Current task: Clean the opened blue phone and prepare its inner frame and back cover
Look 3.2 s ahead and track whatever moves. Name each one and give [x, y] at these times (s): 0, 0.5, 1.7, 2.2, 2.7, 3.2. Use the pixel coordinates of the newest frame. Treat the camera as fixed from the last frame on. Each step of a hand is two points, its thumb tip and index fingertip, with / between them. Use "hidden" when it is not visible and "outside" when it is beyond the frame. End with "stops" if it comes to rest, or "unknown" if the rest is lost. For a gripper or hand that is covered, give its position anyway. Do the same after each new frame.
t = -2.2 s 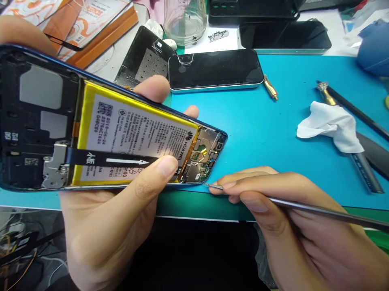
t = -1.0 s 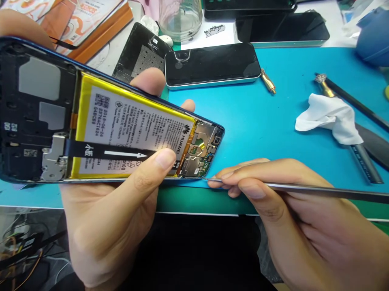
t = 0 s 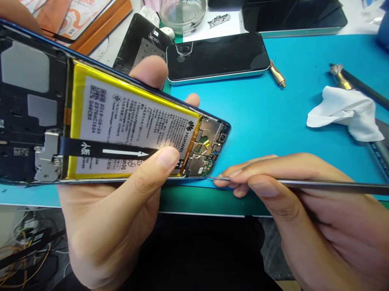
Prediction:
metal tweezers: [307, 185] [314, 178] [313, 177] [310, 181] [306, 178] [313, 175]
left hand: [172, 154]/[51, 86] [165, 159]/[59, 98] unknown
right hand: [252, 174]/[235, 185] [257, 170]/[238, 186] [254, 171]/[236, 190] [253, 175]/[235, 185] [257, 175]/[236, 183] [261, 165]/[239, 182]

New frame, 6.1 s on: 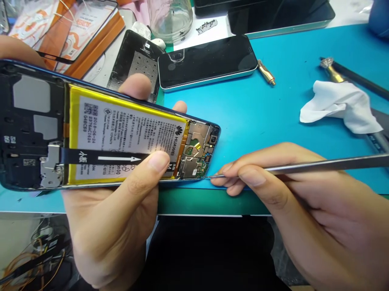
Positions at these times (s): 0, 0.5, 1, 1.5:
metal tweezers: [304, 167] [308, 174] [312, 173] [312, 171]

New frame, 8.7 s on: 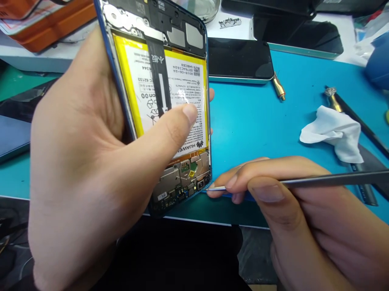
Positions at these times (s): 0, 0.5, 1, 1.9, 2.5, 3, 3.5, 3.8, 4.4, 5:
opened blue phone with yellow-edged battery: hidden hidden [152, 124] [142, 126] [142, 127] [144, 128] [144, 129] [146, 131] [146, 132] [134, 129]
metal tweezers: [313, 181] [310, 180] [356, 180] [302, 181] [306, 175] [309, 171] [314, 173] [316, 175] [319, 176] outside
right hand: [249, 175]/[227, 194] [248, 175]/[229, 190] [298, 174]/[278, 193] [266, 175]/[234, 184] [260, 169]/[240, 188] [261, 167]/[241, 193] [258, 164]/[238, 177] [261, 165]/[242, 174] [262, 166]/[239, 176] unknown

